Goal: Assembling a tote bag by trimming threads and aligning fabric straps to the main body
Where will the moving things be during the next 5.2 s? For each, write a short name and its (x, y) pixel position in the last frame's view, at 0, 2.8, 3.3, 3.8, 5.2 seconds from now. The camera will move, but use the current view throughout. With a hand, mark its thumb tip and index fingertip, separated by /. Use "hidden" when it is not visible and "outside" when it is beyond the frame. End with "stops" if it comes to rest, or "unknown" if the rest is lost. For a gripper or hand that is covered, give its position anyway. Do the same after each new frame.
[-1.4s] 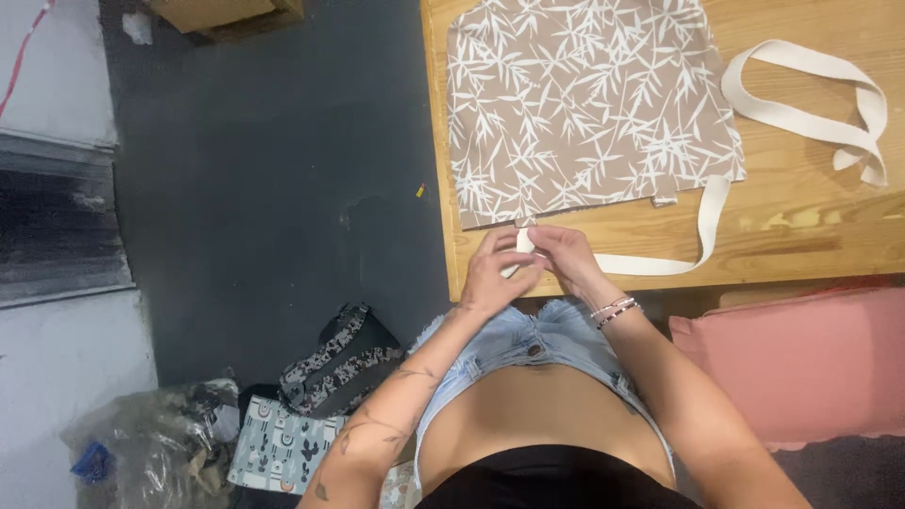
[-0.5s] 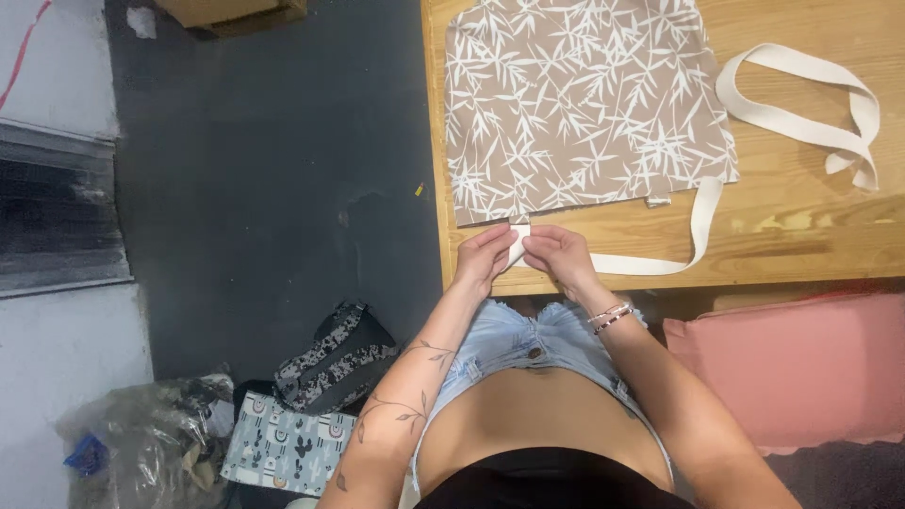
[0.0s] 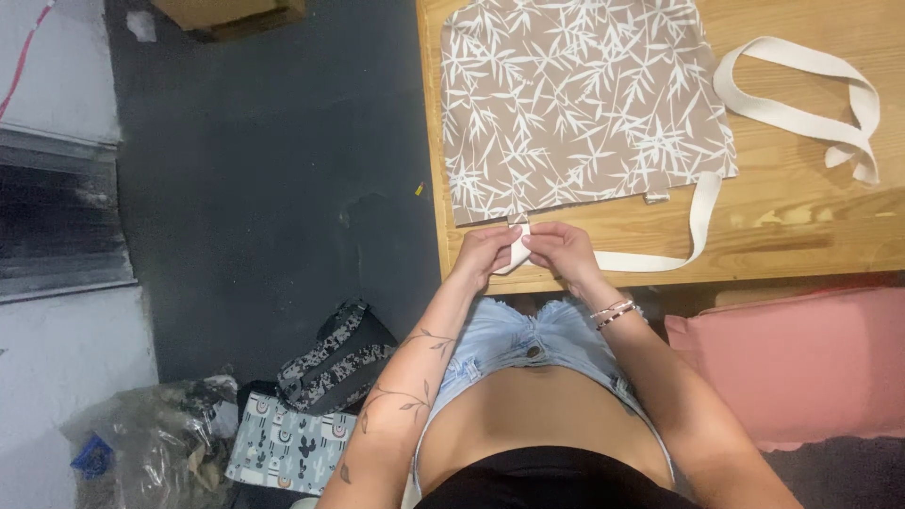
cream webbing strap: (636, 262) hidden hidden (570, 242) (631, 244)
right hand: (522, 242)/(529, 228) outside outside outside (526, 238)/(525, 234)

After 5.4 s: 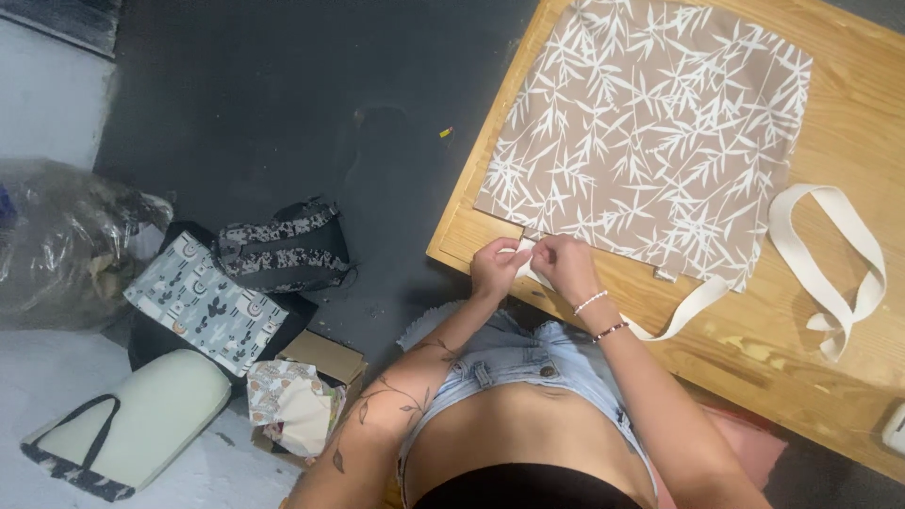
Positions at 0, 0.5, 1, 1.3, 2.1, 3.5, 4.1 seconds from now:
beige leaf-print tote bag: (651, 139) (651, 139) (651, 139) (651, 139) (651, 139) (627, 138) (638, 141)
cream webbing strap: (625, 324) (628, 325) (629, 322) (630, 324) (606, 317) (567, 331) (615, 350)
left hand: (526, 254)/(520, 245) (521, 247)/(520, 244) (526, 250)/(526, 244) (542, 260)/(532, 246) (528, 274)/(536, 270) (662, 272)/(652, 263) (684, 259)/(665, 255)
right hand: (534, 260)/(535, 256) (535, 256)/(535, 248) (534, 251)/(550, 243) (554, 266)/(559, 259) (708, 297)/(716, 299) (698, 318)/(698, 314) (708, 306)/(715, 300)

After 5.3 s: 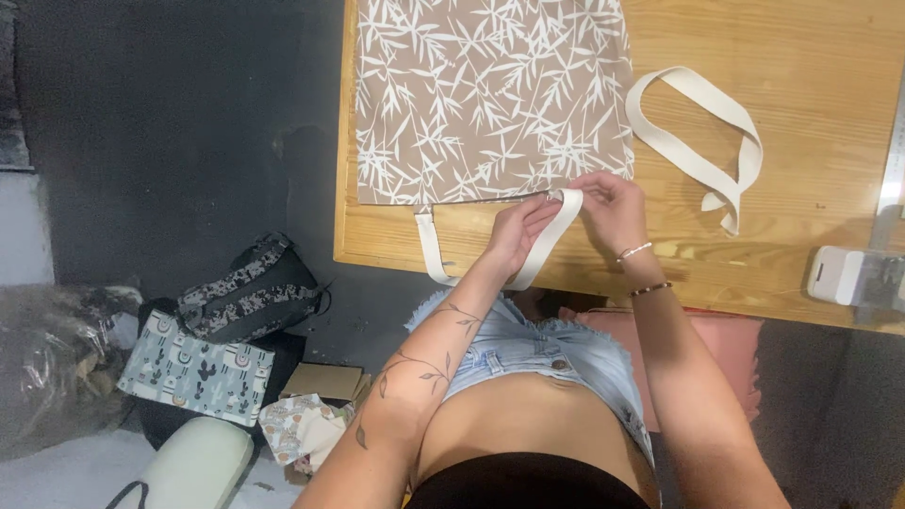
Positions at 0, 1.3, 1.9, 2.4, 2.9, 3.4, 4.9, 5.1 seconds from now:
cream webbing strap: (512, 286) (521, 282) (529, 285) (520, 285) (529, 283) (525, 282) (489, 284) (451, 99)
left hand: (544, 192)/(554, 196) (552, 198)/(545, 196) (548, 197)/(555, 199) (553, 207)/(551, 202) (561, 222)/(563, 223) (554, 208)/(559, 221) (518, 316)/(517, 297) (463, 148)/(467, 131)
right hand: (570, 196)/(568, 182) (565, 204)/(555, 199) (565, 203)/(557, 196) (559, 208)/(560, 192) (565, 223)/(574, 201) (561, 227)/(568, 215) (563, 206)/(555, 199) (559, 205)/(557, 199)

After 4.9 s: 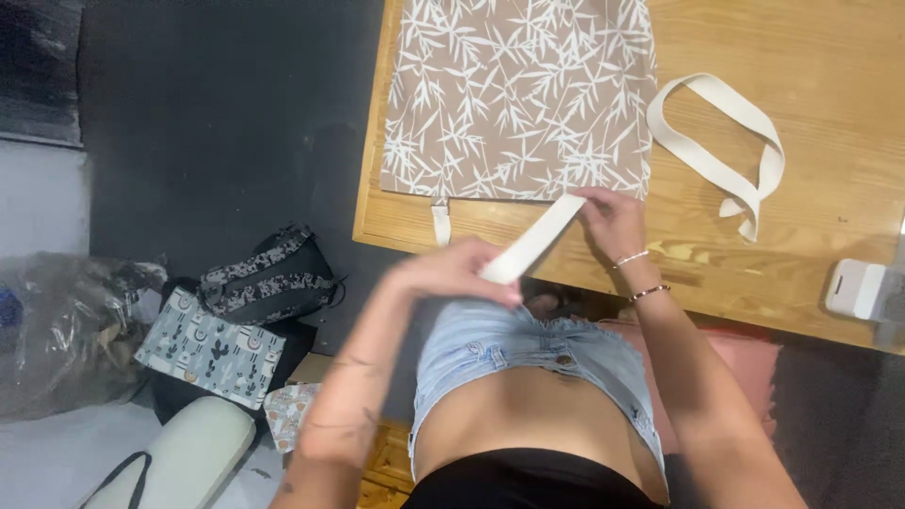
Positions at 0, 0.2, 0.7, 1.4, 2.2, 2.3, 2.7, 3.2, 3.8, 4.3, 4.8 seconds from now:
beige leaf-print tote bag: (520, 93) (525, 91) (526, 82) (522, 68) (514, 56) (514, 58) (515, 60) (516, 59) (517, 64) (518, 72) (528, 76)
cream webbing strap: (498, 271) (478, 87) (533, 55) (524, 44) (512, 43) (512, 43) (513, 44) (513, 45) (515, 51) (514, 48) (528, 47)
left hand: (522, 297)/(523, 281) (483, 124)/(490, 111) (435, 228)/(424, 201) (473, 139)/(469, 129) (497, 138)/(494, 132) (498, 137)/(495, 131) (499, 139)/(495, 133) (496, 145)/(492, 136) (493, 151)/(483, 136) (532, 167)/(525, 150) (544, 174)/(541, 162)
right hand: (578, 206)/(571, 198) (575, 204)/(573, 198) (576, 184)/(583, 178) (528, 148)/(535, 141) (509, 143)/(516, 135) (509, 143)/(516, 135) (509, 143)/(515, 139) (515, 154)/(522, 143) (513, 161)/(523, 148) (527, 166)/(539, 150) (546, 180)/(566, 155)

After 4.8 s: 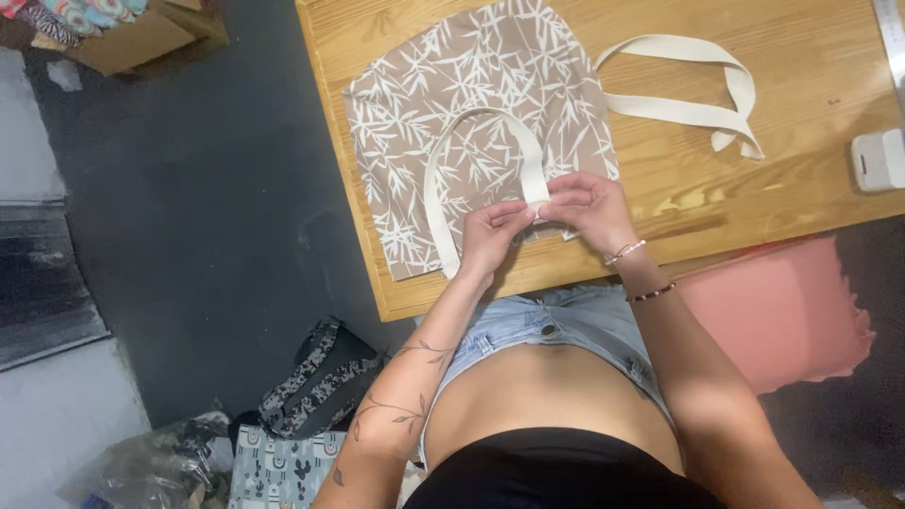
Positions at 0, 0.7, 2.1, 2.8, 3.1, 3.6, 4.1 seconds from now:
beige leaf-print tote bag: (484, 136) (496, 147) (538, 123) (472, 142) (457, 141) stops
cream webbing strap: (472, 113) (493, 116) hidden (451, 125) (435, 128) stops
left hand: (537, 213)/(528, 202) (539, 208)/(524, 202) (553, 165)/(547, 163) (525, 216)/(519, 214) (527, 209)/(522, 207) (529, 206)/(522, 203) (523, 217)/(523, 215)
right hand: (540, 217)/(548, 187) (572, 213)/(580, 175) outside (591, 217)/(598, 208) (543, 205)/(549, 198) (541, 209)/(547, 206) (542, 204)/(545, 197)

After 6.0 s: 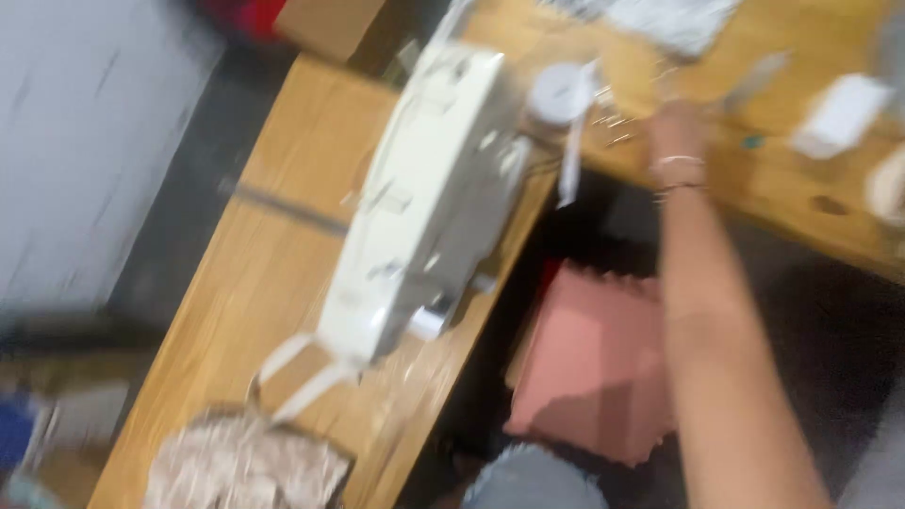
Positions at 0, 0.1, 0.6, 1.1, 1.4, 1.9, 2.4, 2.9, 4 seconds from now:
beige leaf-print tote bag: hidden (230, 504) outside outside outside outside outside outside outside
cream webbing strap: hidden (219, 502) outside outside outside outside outside outside outside
right hand: (662, 116)/(663, 116) (668, 132)/(664, 134) (379, 473)/(377, 471) (319, 498)/(312, 493) outside outside (343, 436)/(341, 430) outside outside

